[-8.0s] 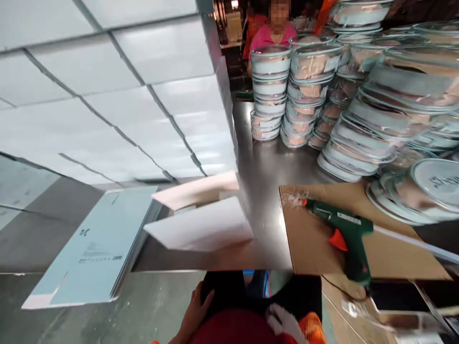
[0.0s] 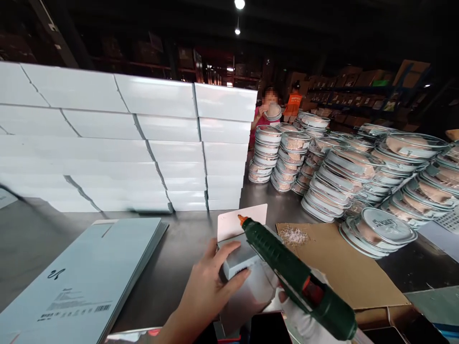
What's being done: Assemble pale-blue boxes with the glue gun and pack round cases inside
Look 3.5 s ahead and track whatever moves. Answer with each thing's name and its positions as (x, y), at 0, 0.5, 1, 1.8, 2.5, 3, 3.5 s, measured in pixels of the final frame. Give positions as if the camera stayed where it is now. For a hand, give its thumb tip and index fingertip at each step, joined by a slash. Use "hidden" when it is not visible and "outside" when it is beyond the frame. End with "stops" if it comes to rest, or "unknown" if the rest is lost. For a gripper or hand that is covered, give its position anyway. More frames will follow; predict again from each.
green hot glue gun: (298, 277) (302, 261) (336, 249) (330, 255) stops
pale-blue cardboard box: (245, 268) (250, 261) (241, 265) (244, 268) (240, 269) (267, 199) (254, 191)
left hand: (242, 265)/(240, 246) (243, 269)/(241, 250) (224, 274)/(228, 251) (224, 285)/(223, 263) (202, 252)/(207, 242) (186, 271)/(190, 265) (89, 259)/(55, 275)
right hand: (285, 290)/(284, 266) (283, 263)/(283, 266) (328, 253)/(326, 254) (278, 283)/(271, 246) (267, 283)/(274, 257) (264, 208)/(267, 198) (253, 201)/(254, 187)

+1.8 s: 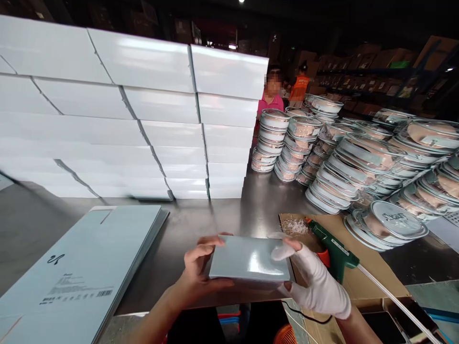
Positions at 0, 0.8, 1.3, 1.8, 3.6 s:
pale-blue cardboard box: (250, 263) (245, 262) (272, 190) (258, 181) (260, 184)
left hand: (228, 278)/(227, 256) (205, 244)/(210, 233) (188, 261)/(193, 254) (90, 246)/(59, 259) (196, 246)/(209, 228)
right hand: (284, 278)/(280, 241) (272, 276)/(281, 251) (268, 199)/(271, 189) (257, 191)/(258, 177) (277, 244)/(289, 210)

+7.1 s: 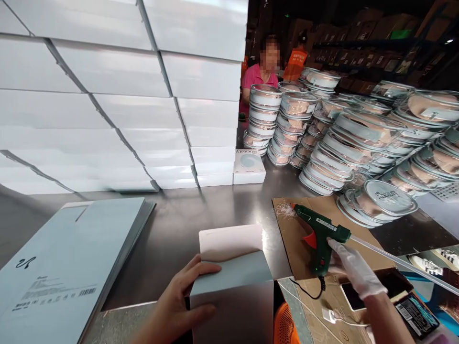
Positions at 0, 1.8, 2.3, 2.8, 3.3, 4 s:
pale-blue cardboard box: (231, 287) hidden hidden (230, 248) (230, 246) (218, 249)
round clear case with pale-blue lid: (387, 201) (392, 207) (318, 224) (225, 246) hidden hidden
right hand: (324, 235)/(324, 240) (378, 200)/(381, 200) unknown

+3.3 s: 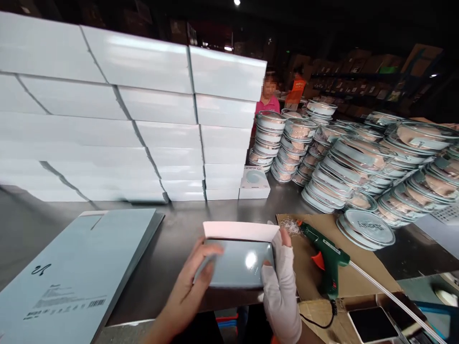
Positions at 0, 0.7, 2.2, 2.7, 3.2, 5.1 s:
green hot glue gun: (328, 252) (328, 252) (286, 262) (332, 257) (325, 251) (345, 257)
pale-blue cardboard box: (240, 260) (233, 262) (253, 248) (250, 246) (245, 250) (260, 168)
left hand: (207, 258)/(212, 252) (213, 276)/(212, 254) (246, 261)/(246, 238) (232, 261)/(233, 240) (229, 271)/(232, 248) unknown
right hand: (265, 264)/(281, 233) (373, 278)/(371, 281) (272, 275)/(278, 274) (319, 261)/(305, 272) (313, 246)/(315, 236) (255, 186)/(260, 174)

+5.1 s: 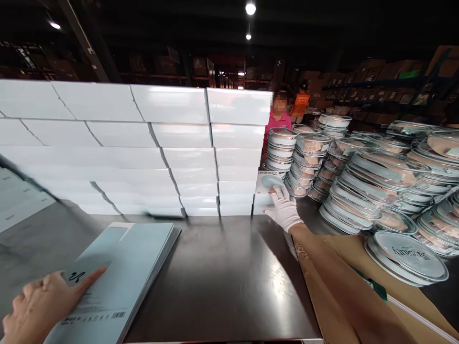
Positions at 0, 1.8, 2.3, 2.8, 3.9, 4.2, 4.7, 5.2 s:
green hot glue gun: (373, 287) (373, 287) (373, 287) (358, 285) hidden hidden (357, 293) (344, 276)
pale-blue cardboard box: hidden (253, 289) (272, 331) (267, 337) (247, 322) (244, 328) outside outside
right hand: (267, 203)/(272, 190) (330, 298)/(332, 239) (402, 310)/(415, 320) (351, 303)/(357, 314) unknown

